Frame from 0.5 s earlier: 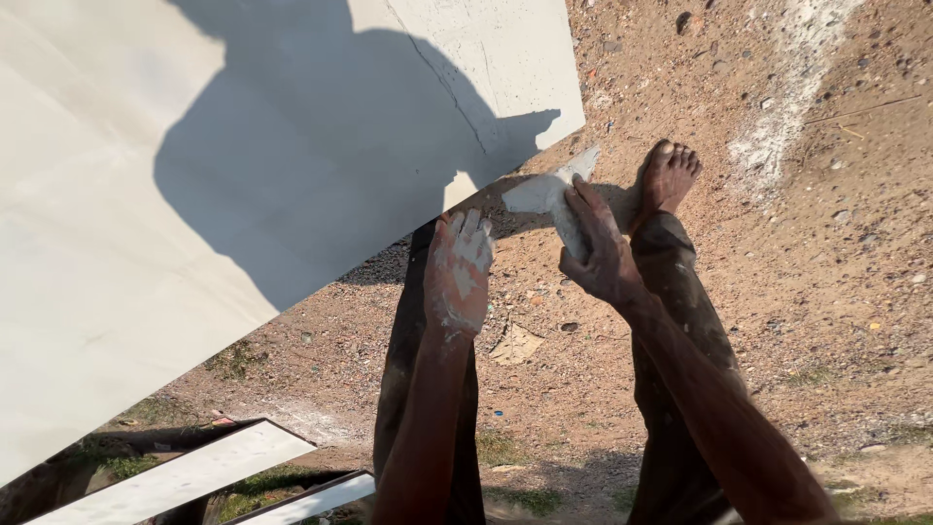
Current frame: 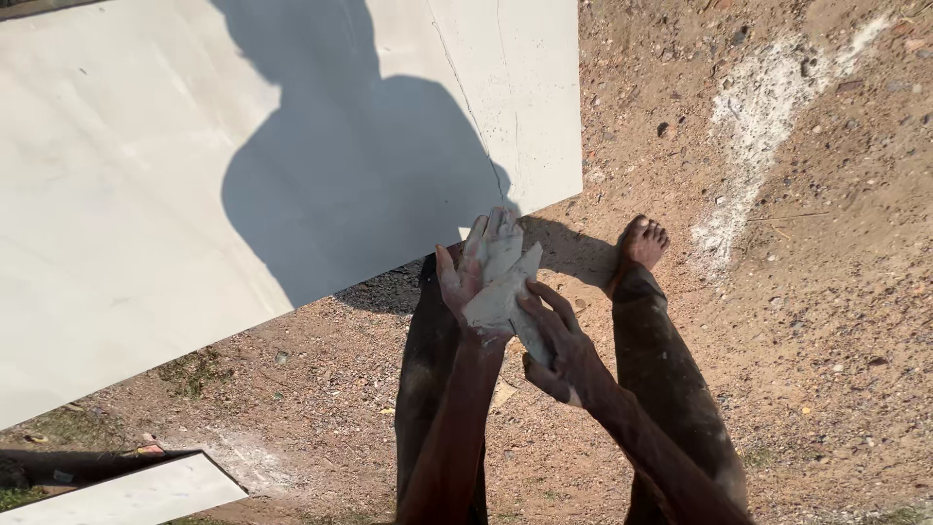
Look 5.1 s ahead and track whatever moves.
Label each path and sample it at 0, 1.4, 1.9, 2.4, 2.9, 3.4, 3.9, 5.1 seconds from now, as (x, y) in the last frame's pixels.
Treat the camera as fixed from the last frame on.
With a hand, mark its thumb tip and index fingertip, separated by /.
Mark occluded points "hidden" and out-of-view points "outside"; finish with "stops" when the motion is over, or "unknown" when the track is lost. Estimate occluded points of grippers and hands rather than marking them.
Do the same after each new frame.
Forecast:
putty-covered scraper: (513, 303) outside outside outside (509, 131) (587, 258) (533, 309) hidden
left hand: (433, 242)/(488, 207) (413, 211)/(465, 196) (428, 217)/(474, 204) (425, 219)/(470, 205) (392, 222)/(446, 205) (455, 237)/(476, 216) (473, 237)/(521, 205) (421, 224)/(475, 203)
right hand: (534, 359)/(526, 292) (534, 34)/outside (493, 57)/outside (429, 31)/outside (508, 180)/(512, 127) (594, 295)/(575, 261) (548, 360)/(548, 303) unknown

